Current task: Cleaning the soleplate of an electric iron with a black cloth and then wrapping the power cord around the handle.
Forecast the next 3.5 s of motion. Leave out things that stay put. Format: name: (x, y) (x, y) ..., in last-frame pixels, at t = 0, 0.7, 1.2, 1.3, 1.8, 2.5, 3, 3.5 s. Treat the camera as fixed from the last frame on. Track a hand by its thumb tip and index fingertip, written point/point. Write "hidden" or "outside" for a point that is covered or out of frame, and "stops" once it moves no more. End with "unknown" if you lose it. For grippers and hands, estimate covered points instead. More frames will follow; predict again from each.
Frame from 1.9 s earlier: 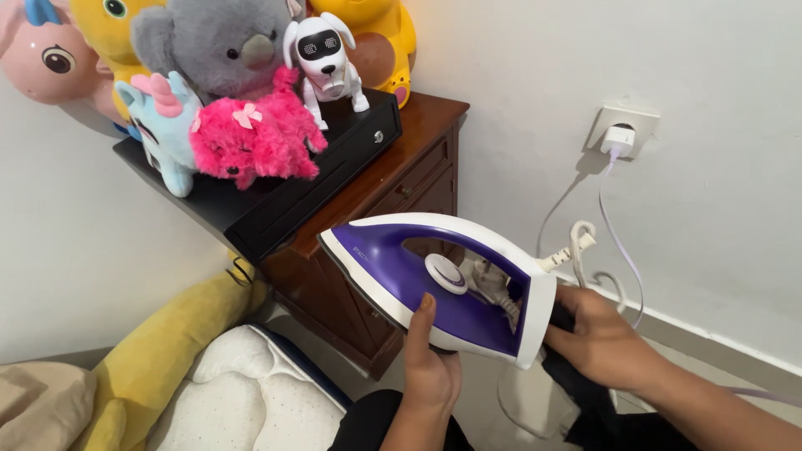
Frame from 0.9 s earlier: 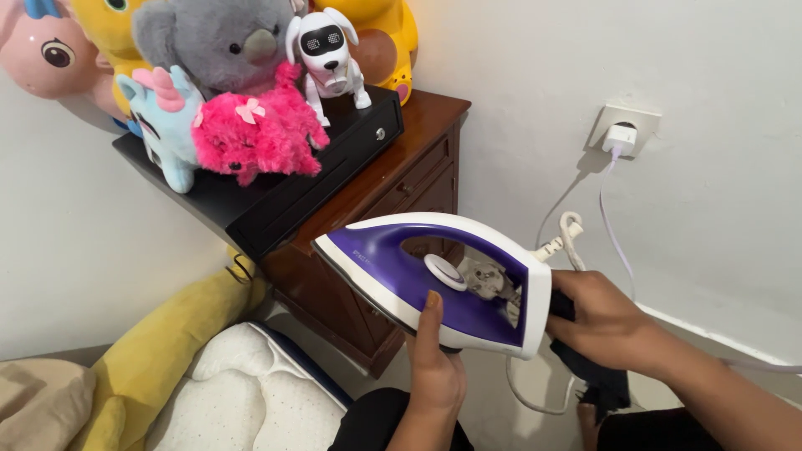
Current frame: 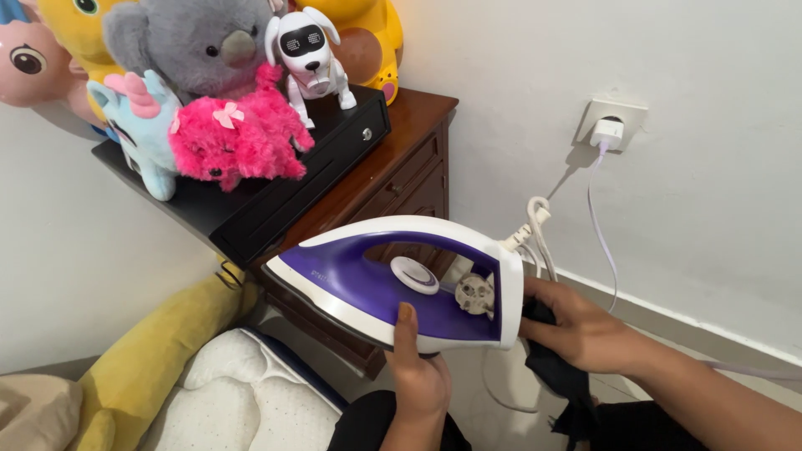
purple and white electric iron: (403, 283) (358, 294) (359, 312) (350, 314) (331, 306) (294, 335) (258, 343) (225, 339)
black cloth: (560, 373) (619, 377) (584, 392) (579, 381) (527, 377) (576, 372) (586, 334) (591, 290)
white iron power cord with plug: (541, 257) (534, 301) (515, 299) (502, 297) (455, 277) (505, 346) (514, 302) (532, 254)
left hand: (411, 311)/(413, 288) (384, 326)/(388, 299) (402, 342)/(397, 315) (394, 341)/(394, 317) (338, 341)/(348, 289) (337, 359)/(346, 321) (310, 352)/(318, 315) (264, 358)/(256, 312)
right hand: (515, 326)/(493, 296) (547, 362)/(545, 361) (548, 394)/(539, 380) (524, 391)/(524, 369) (471, 350)/(466, 330) (516, 381)/(516, 378) (530, 327)/(526, 307) (559, 243)/(545, 252)

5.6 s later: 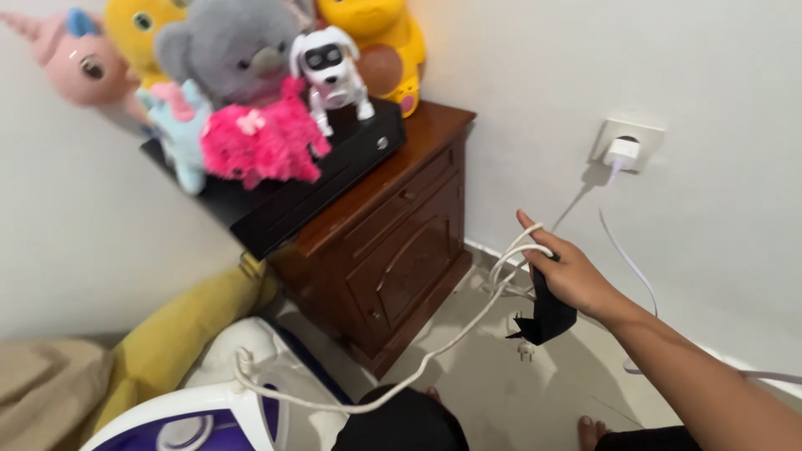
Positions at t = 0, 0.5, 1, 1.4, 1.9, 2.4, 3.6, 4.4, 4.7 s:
black cloth: (546, 311) (514, 333) (514, 338) (527, 324) (535, 324) (539, 293) (569, 242) (556, 241) (558, 244)
white iron power cord with plug: (501, 276) (459, 288) (455, 292) (474, 272) (441, 284) (433, 295) (456, 263) (484, 265) (488, 261)
right hand: (523, 252)/(512, 221) (470, 267)/(459, 244) (470, 274)/(453, 258) (483, 257)/(479, 281) (467, 271)/(487, 294) (500, 243)/(511, 245) (561, 182)/(591, 202) (614, 165)/(555, 179) (621, 174)/(564, 172)

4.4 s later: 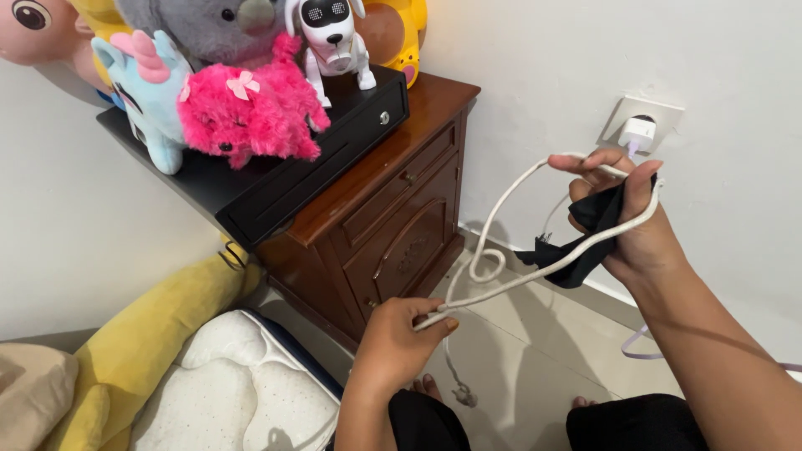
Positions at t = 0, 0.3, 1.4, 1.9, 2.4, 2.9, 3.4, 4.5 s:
black cloth: (583, 238) (589, 243) (598, 278) (608, 247) (553, 346) (545, 349) (531, 354) (545, 337)
white iron power cord with plug: (501, 263) (507, 258) (487, 244) (498, 322) (479, 344) (471, 338) (465, 343) (466, 318)
left hand: (456, 327)/(446, 311) (460, 315)/(451, 298) (439, 286)/(443, 289) (446, 304)/(450, 298) (463, 310)/(454, 307) (462, 301)/(454, 310) (464, 304)/(457, 310) (460, 300)/(452, 295)
right hand: (657, 158)/(583, 170) (671, 169)/(597, 163) (568, 212)/(563, 174) (601, 179)/(590, 170) (487, 314)/(477, 304) (479, 313)/(476, 307) (469, 321)/(473, 312) (479, 292)/(484, 297)

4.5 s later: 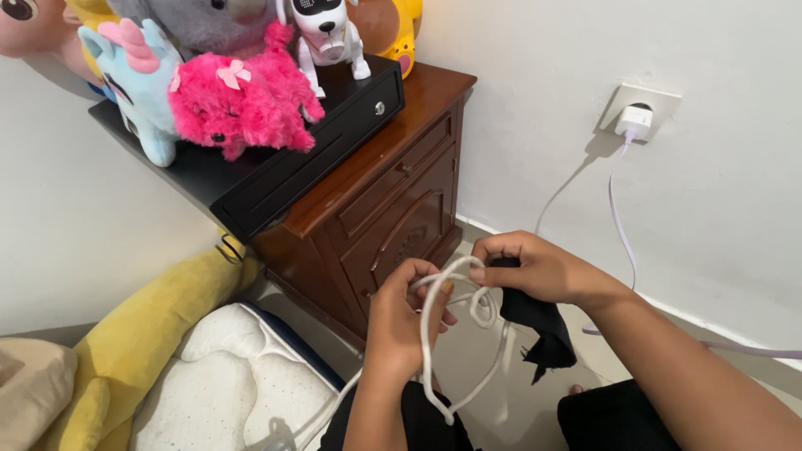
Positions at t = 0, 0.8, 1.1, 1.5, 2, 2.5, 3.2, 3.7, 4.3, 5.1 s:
black cloth: (539, 323) (542, 323) (534, 315) (547, 317) (553, 319) (608, 305) (616, 326) (631, 290) (524, 365) (533, 346)
white iron power cord with plug: (461, 307) (454, 297) (454, 297) (471, 304) (479, 330) (500, 299) (503, 308) (507, 296) (455, 335) (501, 327)
left hand: (455, 289)/(447, 284) (452, 278)/(423, 287) (448, 280)/(418, 294) (432, 272)/(434, 294) (432, 280)/(446, 275) (438, 359)/(456, 332) (431, 349)/(470, 313) (463, 298)/(460, 297) (446, 266)/(453, 259) (411, 306)/(416, 293)
right hand: (473, 280)/(479, 286) (477, 268)/(478, 283) (482, 275)/(475, 270) (501, 258)/(495, 270) (517, 238)/(507, 259) (580, 191)/(541, 192) (599, 200)/(539, 180) (600, 177)/(565, 206) (445, 335)/(453, 337) (462, 284)/(461, 324)

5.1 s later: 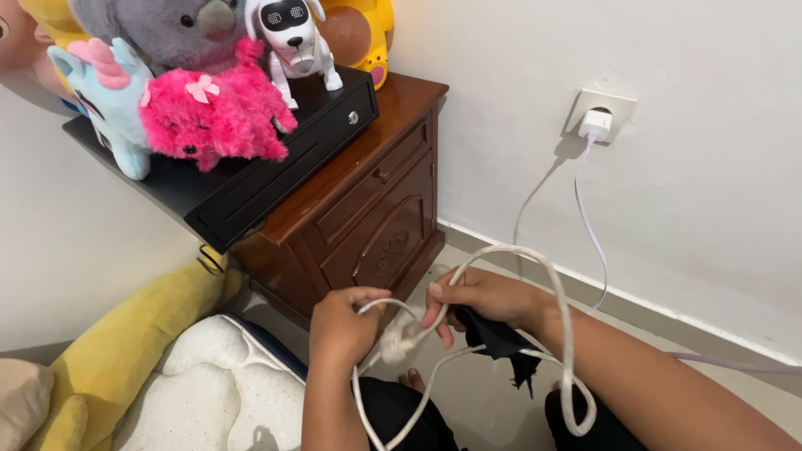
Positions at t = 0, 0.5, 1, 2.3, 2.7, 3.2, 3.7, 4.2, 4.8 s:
purple and white electric iron: outside outside outside outside outside outside (165, 450) (371, 214) (417, 244)
black cloth: (499, 342) (515, 303) (545, 318) (496, 325) (497, 335) (525, 327) (517, 331) (486, 363) (523, 351)
white iron power cord with plug: (470, 326) (484, 322) (441, 346) (414, 327) (421, 340) (432, 344) (433, 346) (428, 379) (420, 374)
left hand: (383, 309)/(389, 296) (376, 316)/(372, 290) (374, 311)/(380, 273) unknown
right hand: (430, 285)/(430, 323) (470, 228)/(461, 261) (496, 307)/(509, 301) (433, 275)/(444, 296) (434, 283)/(445, 296) (456, 288)/(467, 297) (466, 329)/(474, 322) (429, 362)/(413, 312) (436, 309)/(436, 311)

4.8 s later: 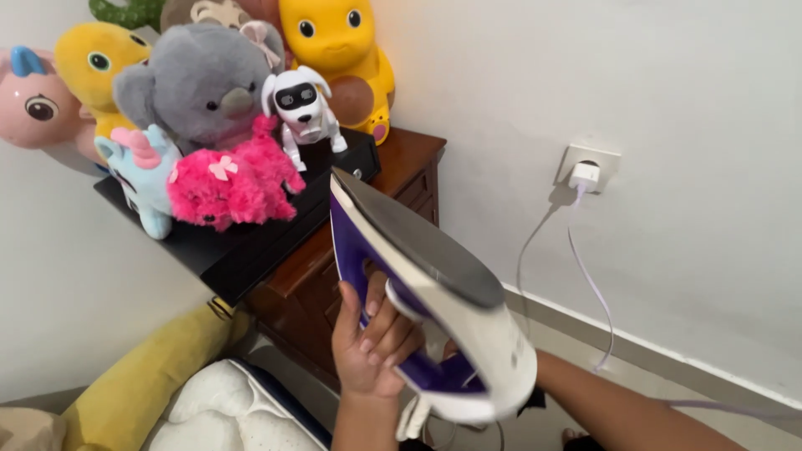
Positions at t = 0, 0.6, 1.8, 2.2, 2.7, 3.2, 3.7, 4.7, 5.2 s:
purple and white electric iron: (426, 301) (426, 310) (377, 270) (340, 275) (356, 271) (344, 310) (343, 332) (405, 337) (422, 319)
black cloth: (535, 398) (513, 345) (496, 365) (476, 412) (467, 429) (466, 417) (469, 374) (519, 410) (540, 351)
white iron power cord with plug: (432, 423) (472, 408) (446, 409) (429, 331) (433, 371) (447, 358) (440, 336) (430, 357) (457, 369)
left hand: (337, 281)/(363, 308) (416, 309)/(413, 324) (389, 293)/(386, 303) (326, 310)/(347, 306) (366, 284)/(373, 275) (395, 287)/(377, 270) (373, 294)/(333, 265) (330, 300)/(354, 268) (361, 294)/(389, 260)
right hand: (446, 356)/(446, 357) (470, 292)/(465, 294) (449, 304)/(446, 304) (432, 342)/(421, 334) (422, 390)/(415, 360) (435, 397)/(452, 328) (413, 398)/(425, 389) (460, 386)/(444, 352) (496, 324)/(496, 313)

